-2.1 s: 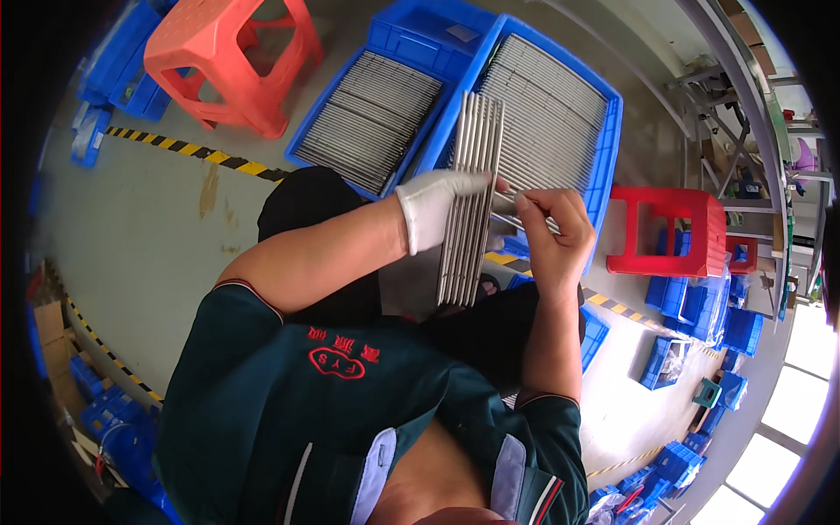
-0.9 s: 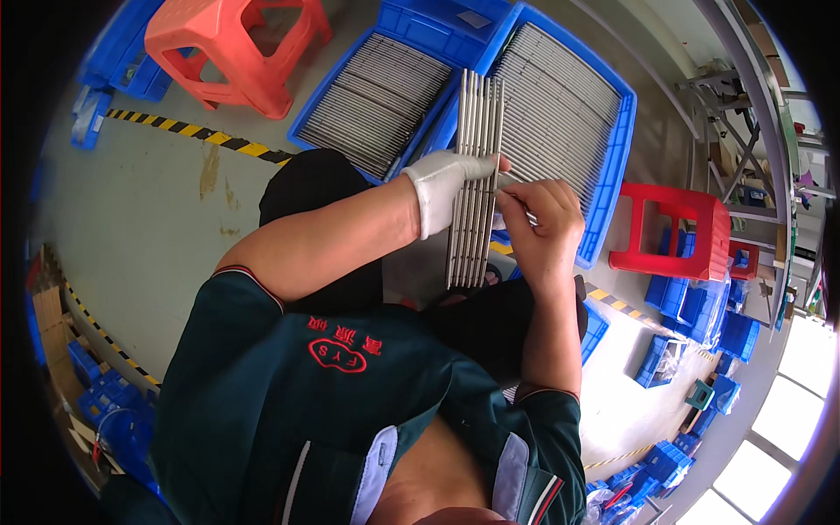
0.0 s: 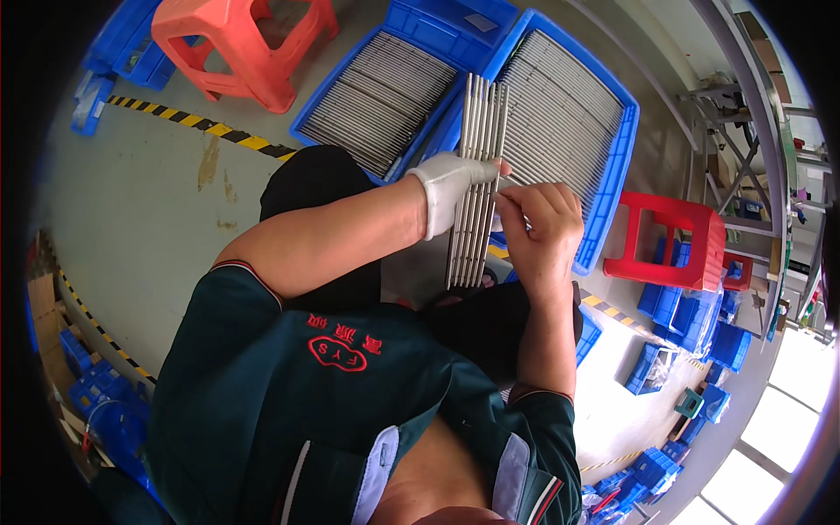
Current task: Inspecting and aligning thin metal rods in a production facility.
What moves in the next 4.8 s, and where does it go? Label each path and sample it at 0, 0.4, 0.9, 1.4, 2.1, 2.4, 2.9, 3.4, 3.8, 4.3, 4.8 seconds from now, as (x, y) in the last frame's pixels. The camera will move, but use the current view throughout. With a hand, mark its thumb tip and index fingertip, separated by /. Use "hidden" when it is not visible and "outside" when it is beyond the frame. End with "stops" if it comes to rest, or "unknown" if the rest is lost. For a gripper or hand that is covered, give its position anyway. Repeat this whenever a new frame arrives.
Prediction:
small thin metal pin tool: (495, 193) (487, 194) (497, 194) (489, 193) (484, 196) (491, 192) (487, 194) (473, 194) stops

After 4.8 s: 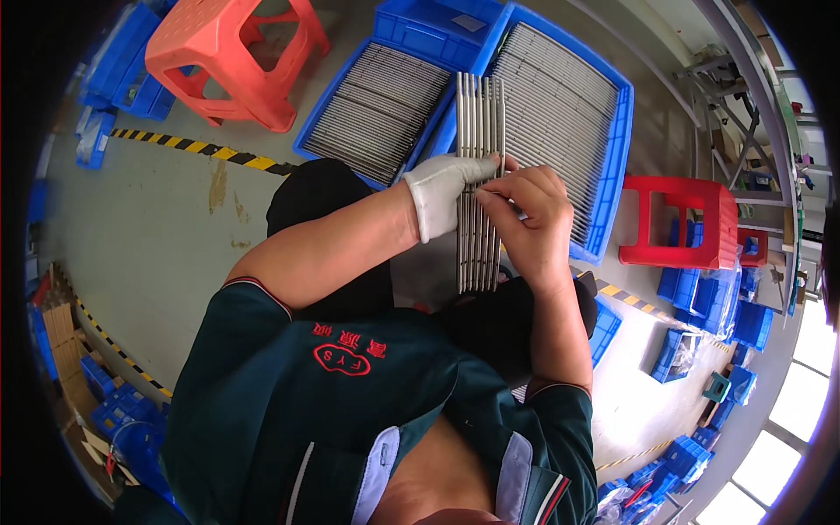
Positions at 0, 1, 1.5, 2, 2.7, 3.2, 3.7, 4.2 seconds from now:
bundle of thin metal rods: (479, 182) (459, 157) stops
small thin metal pin tool: (472, 190) (497, 196) (492, 198) (490, 199) (482, 200) stops
left hand: (496, 159)/(513, 166) (477, 134)/(485, 125) (476, 134)/(483, 125) (475, 140)/(483, 130) stops
right hand: (485, 196)/(491, 189) (508, 200)/(514, 200) (506, 201)/(511, 198) (503, 203)/(507, 200) (492, 204)/(498, 202) (495, 199)/(500, 195) (490, 207)/(489, 205) (490, 202)/(496, 199)

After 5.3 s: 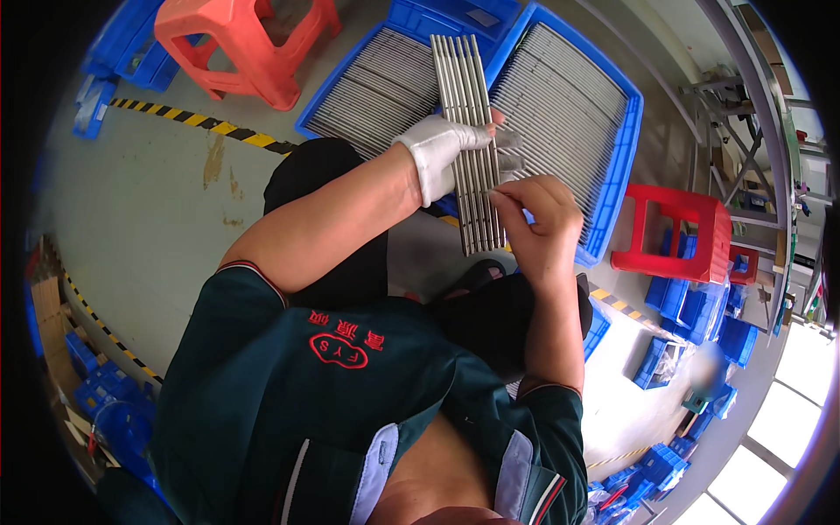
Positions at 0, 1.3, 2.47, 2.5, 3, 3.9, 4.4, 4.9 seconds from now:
bundle of thin metal rods: (471, 148) (472, 148) (463, 144) (463, 144) (459, 157) (564, 57) (568, 63) (572, 62)
small thin metal pin tool: (486, 192) (474, 194) (455, 205) (455, 203) (494, 248) (532, 321) (542, 313) (541, 315)
left hand: (494, 129)/(499, 121) (495, 131)/(501, 121) (486, 136)/(491, 127) (485, 138)/(491, 129) (494, 131)/(481, 144) (566, 64)/(570, 61) (584, 90)/(579, 62) (576, 80)/(587, 70)
right hand: (500, 194)/(504, 189) (486, 200)/(491, 193) (468, 209)/(474, 202) (466, 209)/(474, 203) (505, 255)/(517, 253) (529, 323)/(550, 317) (538, 323)/(560, 312) (537, 321)/(559, 310)

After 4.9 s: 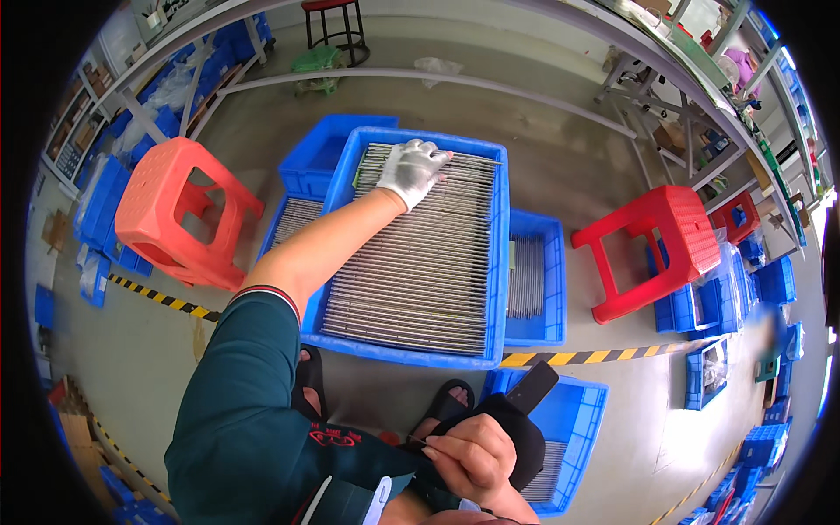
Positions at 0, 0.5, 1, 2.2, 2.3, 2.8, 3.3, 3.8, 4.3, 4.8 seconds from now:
small thin metal pin tool: (419, 444) (416, 443) (410, 438) (414, 431) (414, 429) (404, 430) (401, 427) (403, 422) (410, 413) hidden
left hand: (442, 174)/(448, 156) (447, 178)/(438, 151) (463, 187)/(443, 149) (477, 178)/(459, 149) (454, 167)/(439, 142) (389, 137)/(377, 133) (451, 194)/(439, 167) (458, 185)/(443, 152) (327, 148)/(322, 125) (272, 266)/(275, 246)
right hand: (424, 448)/(431, 437) (422, 447)/(429, 436) (414, 441)/(419, 432) (424, 435)/(427, 429) (424, 433)/(427, 431) (413, 433)/(416, 429) (411, 430)/(413, 425) (413, 425)/(415, 420) (422, 418)/(423, 415) (427, 390)/(427, 390)

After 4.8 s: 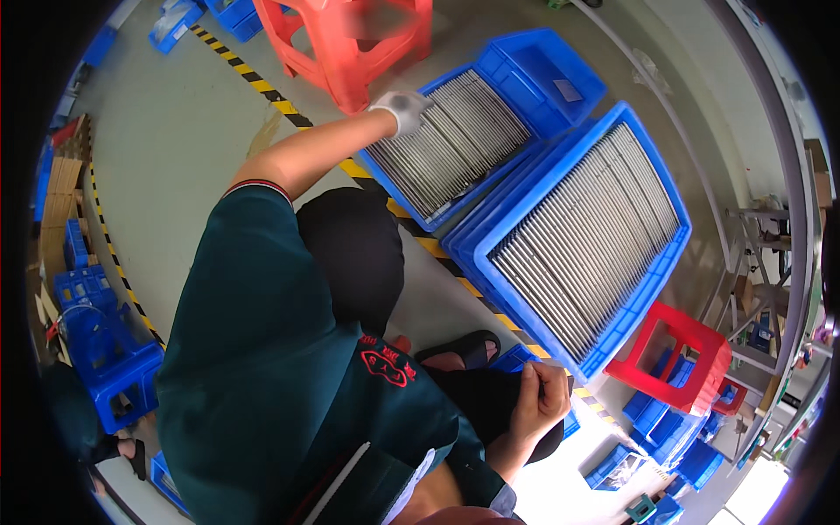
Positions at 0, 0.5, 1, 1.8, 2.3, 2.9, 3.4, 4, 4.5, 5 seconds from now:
bundle of thin metal rods: hidden hidden (460, 142) (408, 119) (421, 85) (435, 362) (428, 381) (455, 374) (479, 358) (517, 328)
small thin metal pin tool: hidden hidden hidden hidden hidden (512, 279) (518, 310) (541, 294) (561, 275) (609, 265)
left hand: (416, 120)/(430, 102) (442, 138)/(446, 135) (465, 134)/(463, 135) (412, 135)/(420, 131) (425, 74)/(455, 57) (443, 382)/(466, 371) (438, 395)/(465, 396) (464, 394)/(487, 390) (490, 373)/(507, 374) (534, 344)/(541, 346)
right hand: (527, 366)/(530, 368) (554, 367)/(557, 368) (558, 363)/(559, 366) (540, 367)/(545, 367) (551, 358)/(551, 359) (521, 288)/(513, 281) (531, 317)/(524, 307) (540, 300)/(542, 288) (562, 281)/(564, 272) (611, 270)/(607, 263)

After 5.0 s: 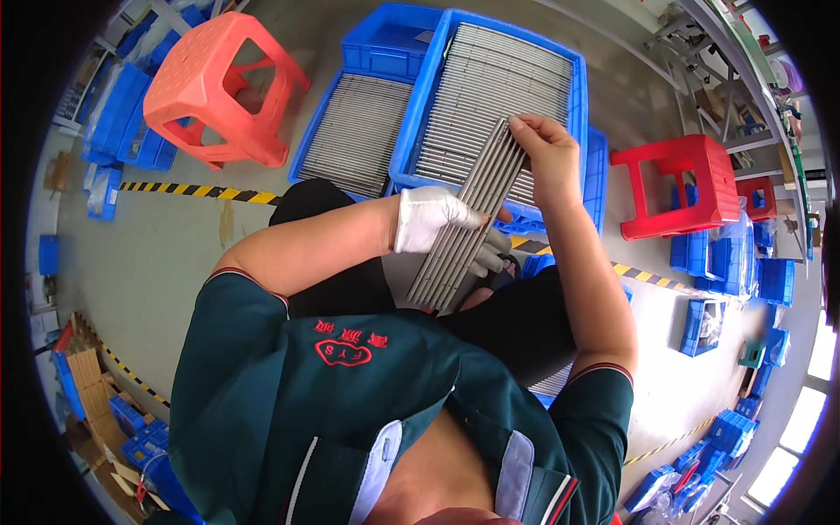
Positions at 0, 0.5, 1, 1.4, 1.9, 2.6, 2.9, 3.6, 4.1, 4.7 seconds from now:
bundle of thin metal rods: (471, 215) (471, 210) (466, 209) (466, 206) (455, 174) (460, 175) stops
small thin metal pin tool: (508, 118) (502, 116) (491, 116) (498, 111) (493, 142) (475, 151) (477, 148) (470, 149) stops
left hand: (488, 215)/(508, 221) (491, 209)/(512, 216) (485, 209)/(506, 216) (482, 206)/(504, 212) (476, 175)/(488, 169) (480, 182)/(486, 171) stops
right hand: (510, 120)/(507, 119) (503, 119)/(503, 116) (493, 117)/(491, 116) (502, 111)/(500, 110) (501, 143)/(502, 142) (485, 149)/(486, 145) (488, 148)/(490, 145) (480, 152)/(482, 149) stops

